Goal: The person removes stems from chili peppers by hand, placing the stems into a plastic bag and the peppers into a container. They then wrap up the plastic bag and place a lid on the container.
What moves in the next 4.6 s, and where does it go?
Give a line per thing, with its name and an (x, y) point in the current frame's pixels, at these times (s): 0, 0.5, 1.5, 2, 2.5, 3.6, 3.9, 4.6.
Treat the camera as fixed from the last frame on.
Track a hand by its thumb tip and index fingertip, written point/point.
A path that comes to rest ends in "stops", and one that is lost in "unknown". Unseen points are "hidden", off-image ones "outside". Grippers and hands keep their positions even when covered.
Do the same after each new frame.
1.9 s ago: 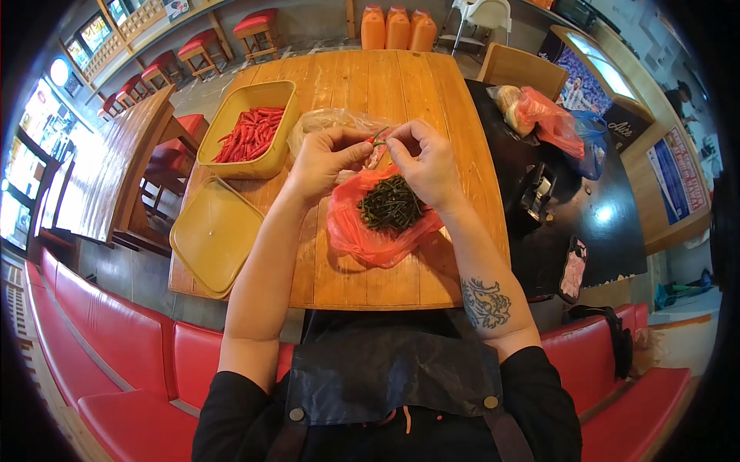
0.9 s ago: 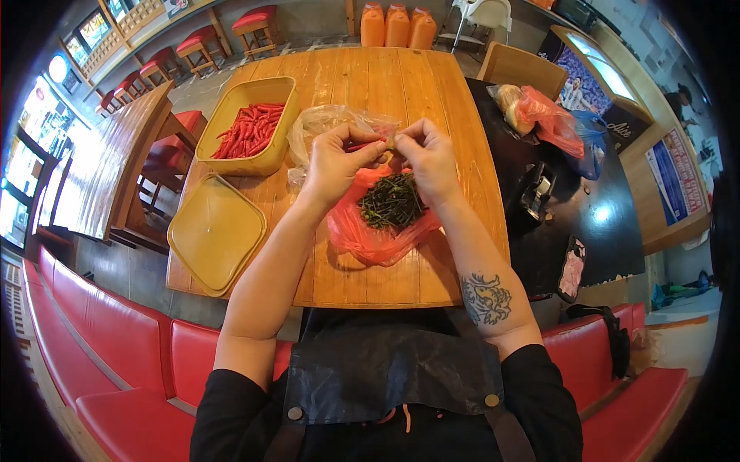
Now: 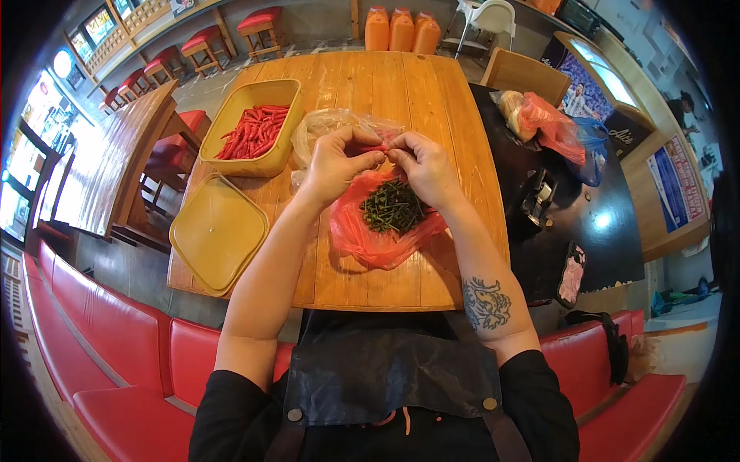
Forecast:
red chili pepper: (372, 149) (374, 181) hidden hidden hidden hidden hidden hidden
red chili pepper: hidden hidden hidden hidden (359, 129) (377, 139) (272, 122) hidden
left hand: (380, 153)/(376, 142) (372, 185)/(377, 171) (275, 114)/(269, 113) (348, 161)/(353, 149) (364, 136)/(364, 129) (379, 145)/(371, 143) (283, 109)/(281, 104) (366, 130)/(368, 128)
right hand: (393, 151)/(391, 149) (388, 183)/(386, 182) (382, 182)/(386, 179) (379, 186)/(382, 181) (379, 152)/(382, 142) (391, 141)/(400, 151) (394, 147)/(400, 153) (386, 180)/(378, 173)

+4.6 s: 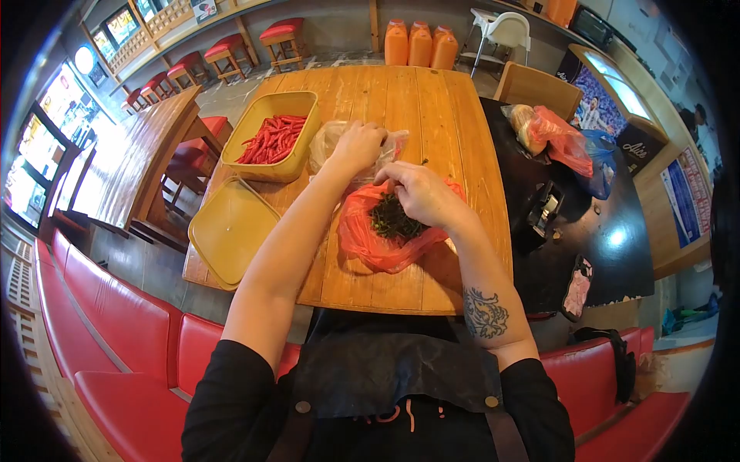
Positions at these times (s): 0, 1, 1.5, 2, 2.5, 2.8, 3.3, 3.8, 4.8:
red chili pepper: hidden hidden hidden hidden hidden hidden hidden (371, 163) (391, 151)
left hand: (378, 141)/(380, 140) (405, 140)/(403, 136) (397, 157)/(398, 148) (396, 158)/(395, 151) (390, 160)/(391, 149) (308, 116)/(310, 108) (375, 147)/(375, 141) (375, 145)/(369, 140) (386, 156)/(384, 150)
right hand: (392, 188)/(385, 182) (401, 155)/(405, 147) (412, 145)/(413, 149) (409, 149)/(417, 149) (415, 152)/(422, 150) (410, 160)/(409, 154) (393, 192)/(385, 187) (385, 189)/(379, 183) (402, 155)/(407, 155)

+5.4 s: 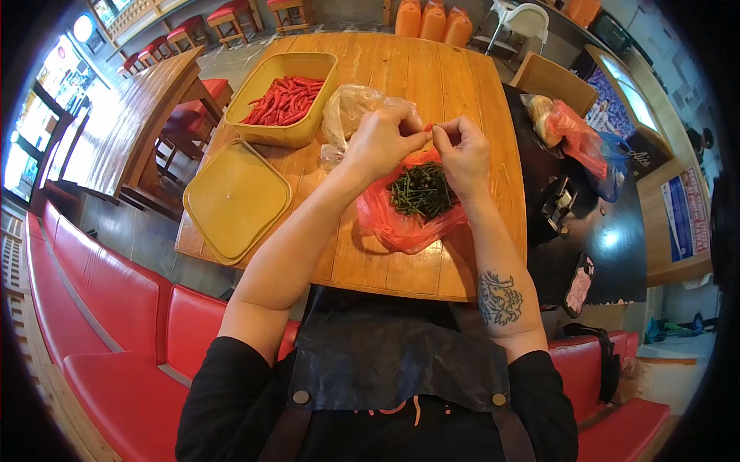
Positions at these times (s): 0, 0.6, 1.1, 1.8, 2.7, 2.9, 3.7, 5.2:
clear plastic bag: (353, 115) (353, 115) (353, 115) (353, 115) (353, 115) (353, 115) (353, 115) (405, 125)
red chili pepper: (425, 128) (417, 143) hidden hidden hidden hidden hidden hidden
left hand: (424, 136)/(413, 133) (420, 146)/(420, 140) (414, 149)/(411, 139) (376, 129)/(374, 125) (419, 122)/(412, 118) (419, 126)/(413, 121) (298, 83)/(294, 68) (403, 119)/(400, 112)
right hand: (436, 128)/(442, 134) (443, 153)/(439, 148) (435, 148)/(434, 147) (430, 151)/(432, 149) (431, 134)/(433, 129) (434, 136)/(435, 131) (424, 173)/(426, 169) (439, 154)/(438, 149)

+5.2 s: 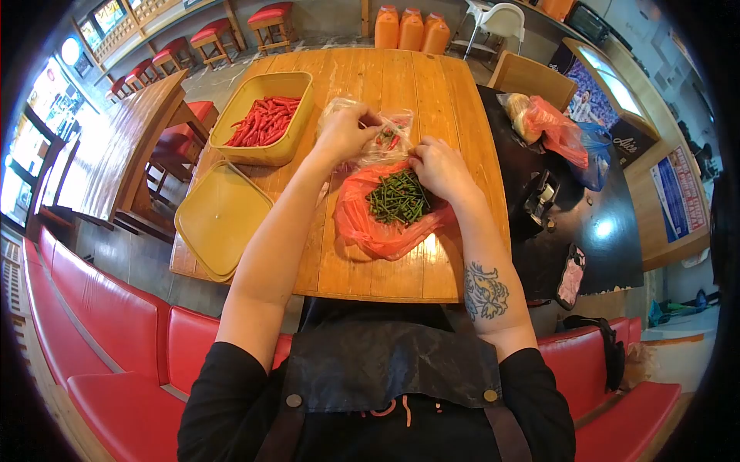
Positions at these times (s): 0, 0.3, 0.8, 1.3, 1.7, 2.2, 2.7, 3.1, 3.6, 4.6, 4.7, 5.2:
clear plastic bag: (375, 136) (369, 139) (360, 123) (360, 123) (360, 123) (360, 123) (355, 126) (355, 126) (349, 122) stops
red chili pepper: hidden (348, 108) (395, 135) (405, 130) (409, 126) hidden hidden hidden hidden hidden hidden hidden
left hand: (377, 130)/(374, 123) (369, 111)/(363, 96) (398, 129)/(392, 126) (403, 137)/(401, 133) (406, 132)/(401, 129) (286, 92)/(288, 80) (394, 165)/(398, 157) (393, 164)/(394, 153) (397, 142)/(405, 130) (405, 130)/(405, 124) (399, 129)/(401, 125) (343, 112)/(348, 104)
right hand: (414, 161)/(413, 157) (413, 154)/(415, 148) (402, 139)/(403, 130) (418, 132)/(418, 129) (418, 128)/(423, 133) (407, 161)/(408, 161) (422, 138)/(423, 138) (422, 135)/(422, 134) (413, 137)/(412, 130) (416, 136)/(417, 133) (415, 139)/(414, 131) (410, 159)/(400, 153)

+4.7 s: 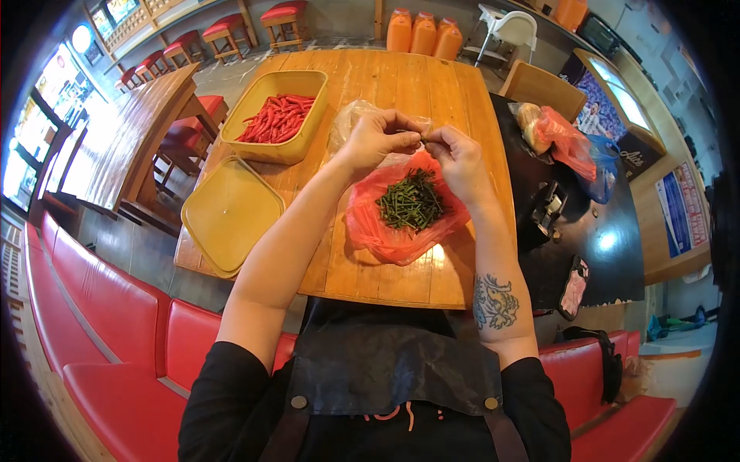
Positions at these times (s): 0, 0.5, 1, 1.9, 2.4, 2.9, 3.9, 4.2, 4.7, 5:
clear plastic bag: (361, 125) (361, 125) (388, 137) (402, 122) (399, 123) (399, 121) (406, 121) stops
red chili pepper: hidden hidden hidden hidden hidden hidden (408, 144) (404, 147) (405, 159) hidden
left hand: (415, 135)/(417, 130) (360, 114)/(365, 106) (390, 137)/(389, 130) (420, 138)/(424, 132) (432, 157)/(434, 146) (430, 145)/(430, 140) (410, 153)/(411, 138) (406, 154)/(406, 144) (398, 162)/(404, 153) (370, 150)/(377, 141)
right hand: (430, 145)/(430, 137) (424, 164)/(415, 158) (421, 166)/(421, 162) (443, 151)/(443, 143) (440, 152)/(447, 149) (442, 152)/(448, 149) (420, 140)/(418, 138) (415, 141)/(415, 144) (419, 147)/(419, 154) (423, 168)/(421, 172)

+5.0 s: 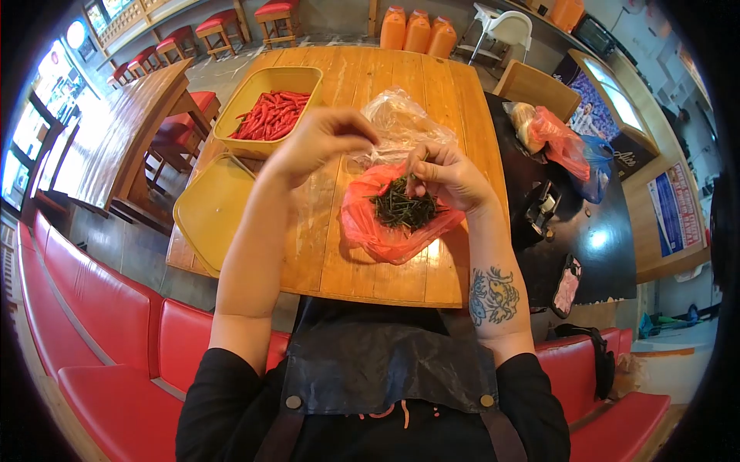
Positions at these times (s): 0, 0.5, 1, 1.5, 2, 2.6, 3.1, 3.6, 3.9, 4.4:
clear plastic bag: (399, 127) (399, 127) (399, 127) (399, 127) (399, 127) (399, 127) (416, 115) (408, 109) (401, 110) (400, 111)
red chili pepper: hidden hidden (395, 145) (386, 138) (363, 126) hidden hidden hidden hidden hidden
left hand: (367, 148)/(374, 139) (370, 166)/(369, 155) (394, 164)/(396, 143) (397, 141)/(394, 138) (370, 131)/(373, 130) (387, 144)/(383, 124) (372, 125)/(364, 120) (381, 139)/(376, 133) (373, 143)/(371, 124) (322, 97)/(323, 90)
right hand: (420, 167)/(418, 171) (391, 191)/(393, 183) (404, 145)/(408, 141) (402, 151)/(404, 145) (412, 172)/(409, 169) (411, 186)/(413, 181) (408, 131)/(402, 126) (384, 150)/(384, 136) (387, 143)/(392, 129) (391, 131)/(391, 123)

